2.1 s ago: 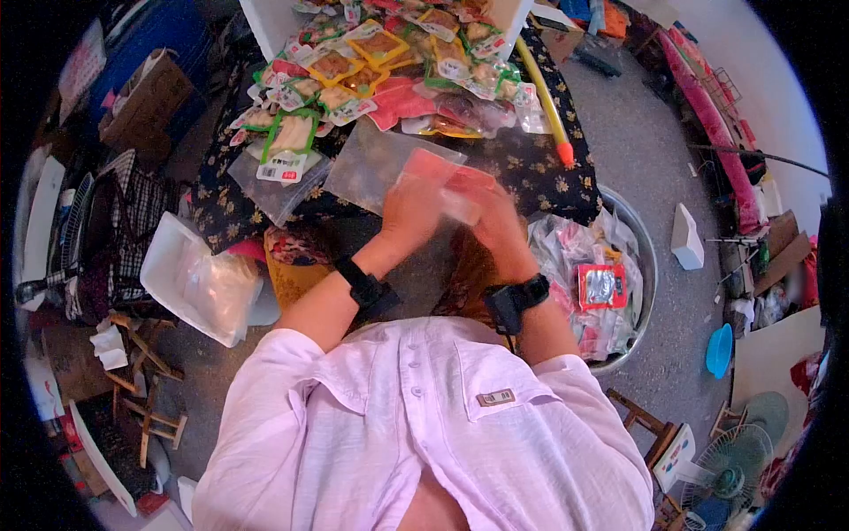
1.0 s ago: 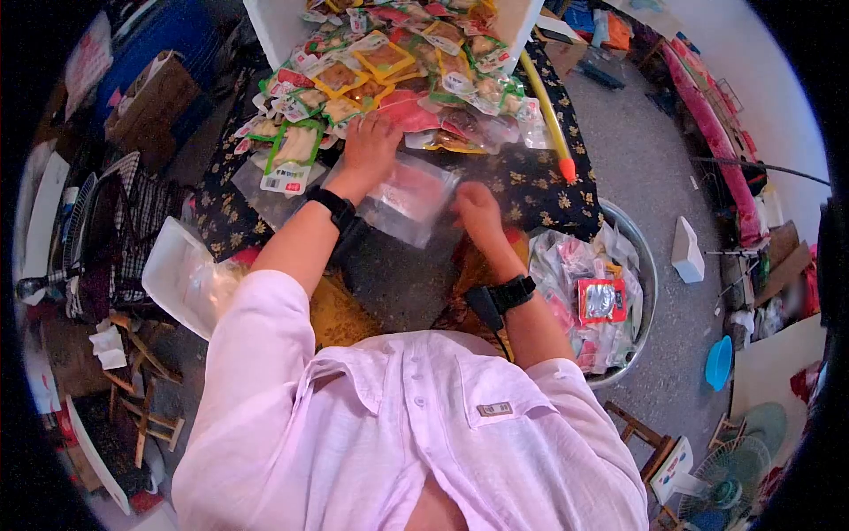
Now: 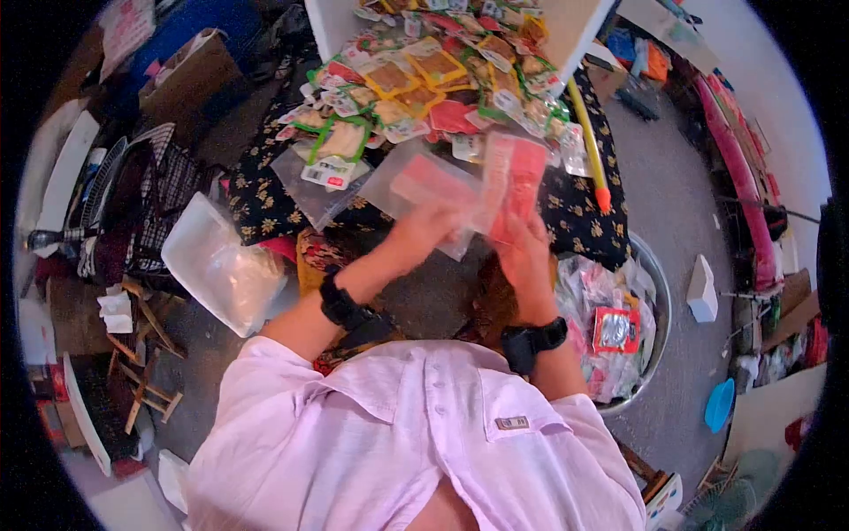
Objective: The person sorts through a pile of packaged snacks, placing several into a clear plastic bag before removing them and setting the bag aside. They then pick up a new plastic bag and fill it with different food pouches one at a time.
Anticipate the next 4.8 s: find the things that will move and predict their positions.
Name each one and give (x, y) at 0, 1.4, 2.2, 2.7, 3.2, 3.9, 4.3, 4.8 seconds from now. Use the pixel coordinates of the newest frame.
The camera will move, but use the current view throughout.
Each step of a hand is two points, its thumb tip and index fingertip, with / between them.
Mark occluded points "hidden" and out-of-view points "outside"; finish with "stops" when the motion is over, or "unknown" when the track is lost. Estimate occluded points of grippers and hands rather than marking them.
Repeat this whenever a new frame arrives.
smartphone: hidden (301, 73) (301, 73) (301, 73) (295, 99) (292, 83) stops
left hand: (457, 218)/(461, 217) (302, 89)/(288, 86) (318, 87)/(298, 79) (319, 92)/(297, 75) (287, 117)/(279, 98) (300, 92)/(282, 87) (300, 94)/(277, 81) (299, 95)/(277, 72)
right hand: (515, 216)/(509, 201) (533, 218)/(533, 209) stops

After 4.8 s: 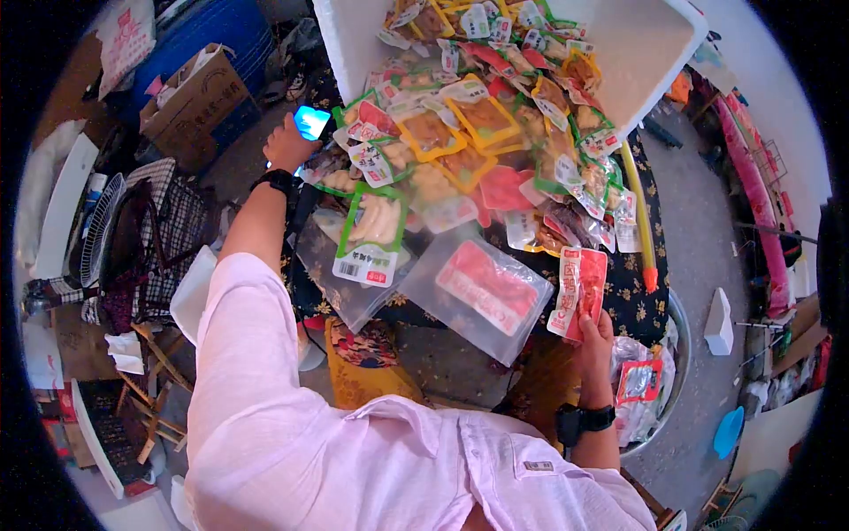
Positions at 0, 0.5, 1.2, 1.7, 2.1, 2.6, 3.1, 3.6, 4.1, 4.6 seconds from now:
red snack packet: (578, 292) (579, 292) (578, 293) (578, 294) (578, 294) (578, 301) (578, 332) (570, 344) (558, 360) (552, 354)
smartphone: (306, 130) (307, 129) (305, 143) (308, 137) (320, 119) stops
left hand: (317, 144)/(288, 114) (317, 144)/(290, 114) (297, 145)/(279, 142) (283, 166)/(284, 168) (299, 148)/(297, 135) (332, 201)/(330, 183) (513, 364)/(511, 338) (517, 360)/(510, 344) (511, 345)/(503, 341) (511, 347)/(504, 342)
right hand: (585, 316)/(583, 304) (587, 316)/(584, 304) (587, 316)/(584, 305) (586, 316)/(584, 304) (588, 317)/(586, 304) (588, 328)/(587, 314) (593, 358)/(591, 341) (586, 370)/(582, 351) (581, 377)/(575, 362) (579, 365)/(572, 352)

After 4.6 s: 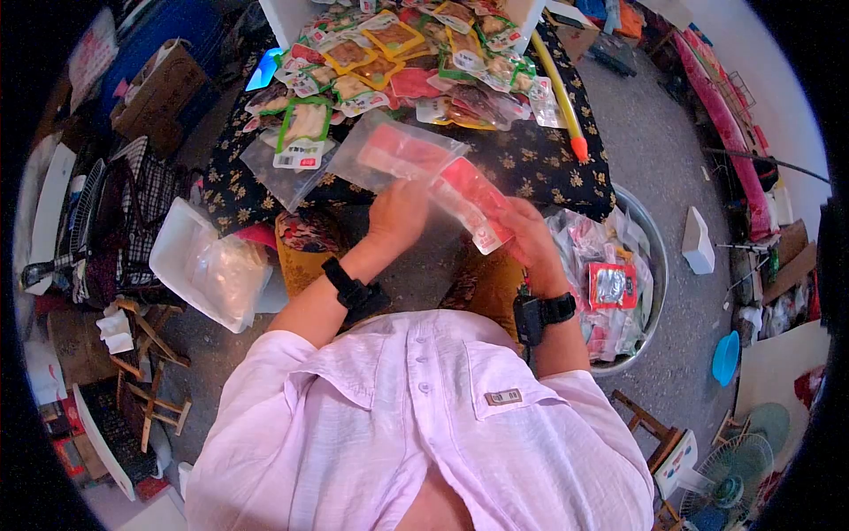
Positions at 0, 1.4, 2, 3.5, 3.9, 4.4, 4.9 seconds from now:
clear zip plastic bag: (395, 158) (402, 165) (440, 188) (588, 246) hidden hidden hidden
red snack packet: (402, 154) (403, 159) (440, 186) hidden hidden hidden hidden
red snack packet: (471, 203) (397, 172) (455, 194) hidden hidden hidden hidden
left hand: (424, 196)/(418, 193) (437, 229)/(439, 211) (422, 210)/(433, 198) (295, 238)/(294, 231) (241, 291)/(227, 286) (249, 286)/(245, 284) (210, 288)/(211, 288)
right hand: (502, 211)/(492, 200) (439, 204)/(430, 198) (480, 213)/(490, 179) (591, 233)/(592, 233) (522, 230)/(524, 222) stops

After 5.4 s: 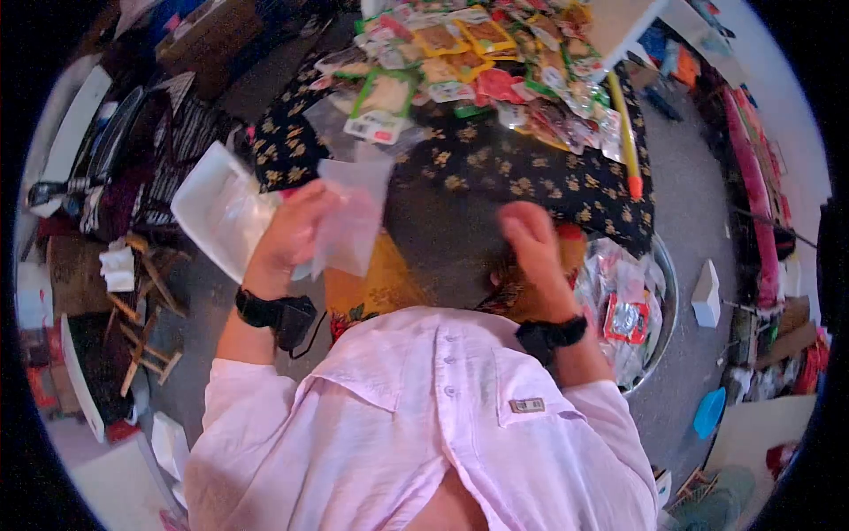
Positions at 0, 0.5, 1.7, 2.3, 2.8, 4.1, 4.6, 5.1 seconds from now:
clear zip plastic bag: (350, 215) (475, 223) (477, 159) (477, 160) (475, 156) (484, 155) (478, 161) (477, 160)
dark snack pouch with white label: hidden (567, 125) (567, 125) (567, 125) (567, 125) (570, 134) (593, 187) (598, 185)
left hand: (334, 206)/(348, 193) (472, 195)/(501, 195) (528, 190)/(511, 181) (515, 171)/(505, 173) (511, 174)/(509, 156) (520, 201)/(518, 190) (523, 195)/(514, 187) (520, 194)/(515, 180)
right hand: (509, 223)/(509, 210) (506, 211)/(467, 194) (534, 171)/(526, 171) (536, 173)/(529, 176) (534, 171)/(531, 170) (586, 166)/(588, 162) (614, 230)/(610, 226) (608, 237)/(612, 231)

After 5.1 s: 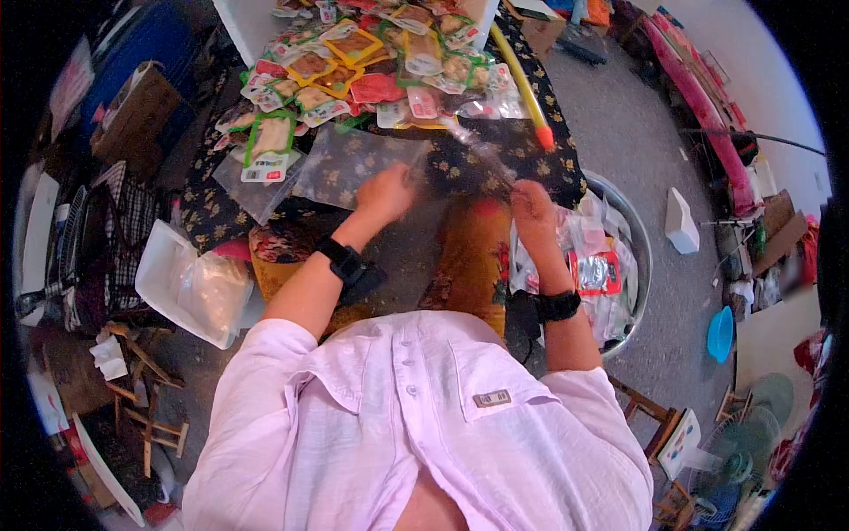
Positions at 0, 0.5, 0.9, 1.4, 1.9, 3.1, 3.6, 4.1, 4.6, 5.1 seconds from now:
dark snack pouch with white label: (480, 149) (467, 181) (455, 186) (410, 169) (398, 174) (362, 150) (352, 150) (358, 148) (360, 152) (348, 152)
dark snack pouch with white label: (447, 105) (447, 105) (447, 105) (447, 105) (447, 105) (450, 105) (451, 117) (473, 184) (431, 183) (393, 178)
left hand: (409, 186)/(404, 173) (410, 189)/(417, 176) (411, 183)/(411, 168) (412, 180)/(412, 163) (415, 194)/(422, 181) (411, 188)/(405, 176) (408, 193)/(405, 187) (407, 186)/(404, 181) (415, 192)/(411, 190) (413, 195)/(408, 193)
right hand: (513, 197)/(516, 190) (503, 207)/(508, 193) (500, 195)/(503, 182) (457, 164)/(462, 157) (449, 182)/(447, 185) (491, 115)/(490, 103) (494, 132)/(493, 133) (520, 198)/(517, 198) (477, 187)/(473, 185) (444, 189)/(436, 182)

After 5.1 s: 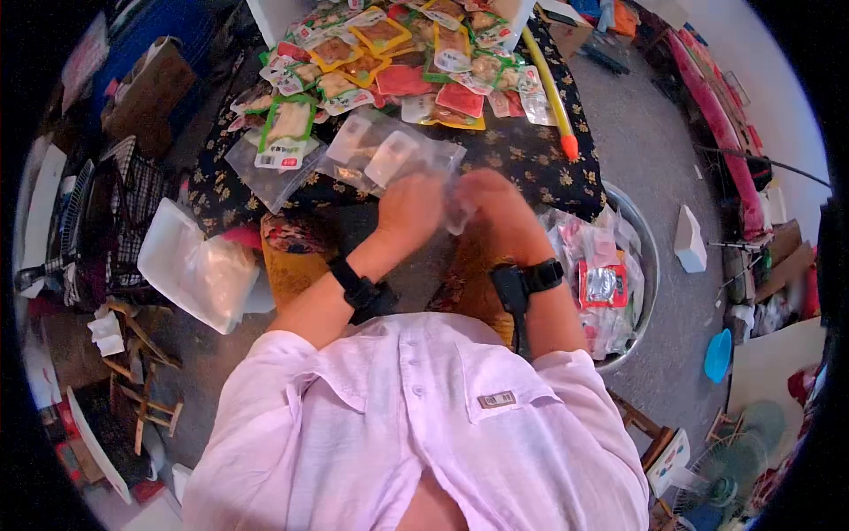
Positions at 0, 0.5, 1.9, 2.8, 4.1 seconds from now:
clear zip plastic bag: (389, 157) (394, 161) (431, 189) (620, 301) hidden
dark snack pouch with white label: (373, 146) (386, 156) (430, 184) hidden hidden
dark snack pouch with white label: (418, 178) (398, 166) (452, 203) hidden hidden
left hand: (435, 196)/(431, 194) (439, 204)/(441, 195) (449, 244)/(452, 233) (359, 281)/(358, 270) (238, 298)/(223, 288)
right hand: (469, 193)/(461, 185) (451, 192)/(445, 193) (446, 207)/(435, 209) (624, 316)/(623, 319) (567, 222)/(567, 216)

